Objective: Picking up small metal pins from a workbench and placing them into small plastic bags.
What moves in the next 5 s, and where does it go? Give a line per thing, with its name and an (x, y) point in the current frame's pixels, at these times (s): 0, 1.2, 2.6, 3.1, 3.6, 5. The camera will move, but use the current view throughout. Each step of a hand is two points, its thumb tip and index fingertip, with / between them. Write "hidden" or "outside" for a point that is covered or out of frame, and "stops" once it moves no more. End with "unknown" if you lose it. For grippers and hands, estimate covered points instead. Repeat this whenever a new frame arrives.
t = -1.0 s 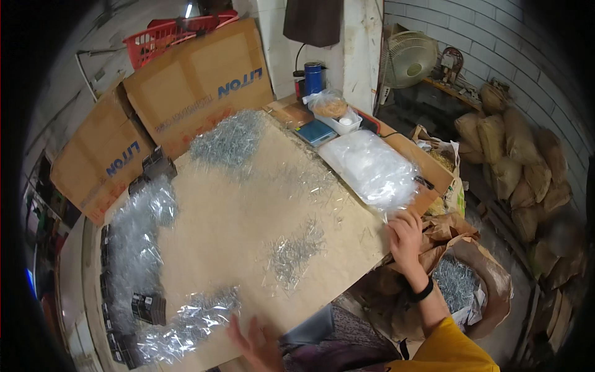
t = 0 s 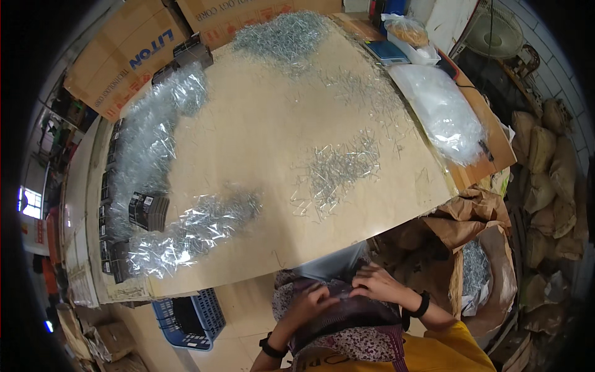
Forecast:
small clear plastic bag: (341, 292) (328, 280) (329, 281) (330, 282) hidden (347, 288)
small bunch of metal pins: (331, 179) (329, 228) (327, 237) (322, 249) (319, 268) (348, 289)
left hand: (334, 301)/(327, 299) (330, 296)/(336, 287) (338, 294)/(338, 288) (338, 294)/(338, 288) (340, 297)/(339, 290) (341, 297)/(342, 292)
right hand: (352, 292)/(358, 287) (356, 215)/(330, 196) (362, 232)/(339, 216) (342, 248)/(327, 227) (320, 283)/(315, 246) (355, 290)/(346, 280)

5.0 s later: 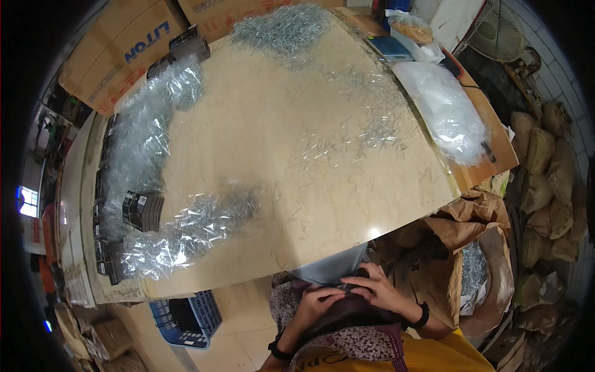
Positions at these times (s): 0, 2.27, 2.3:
small clear plastic bag: (346, 289) (384, 189) (387, 186)
small bunch of metal pins: (346, 289) (387, 190) (389, 187)
left hand: (340, 298)/(340, 293) (343, 232)/(328, 192) (347, 226)/(334, 186)
right hand: (354, 291)/(345, 281) (388, 179)/(392, 180) (390, 173)/(395, 174)

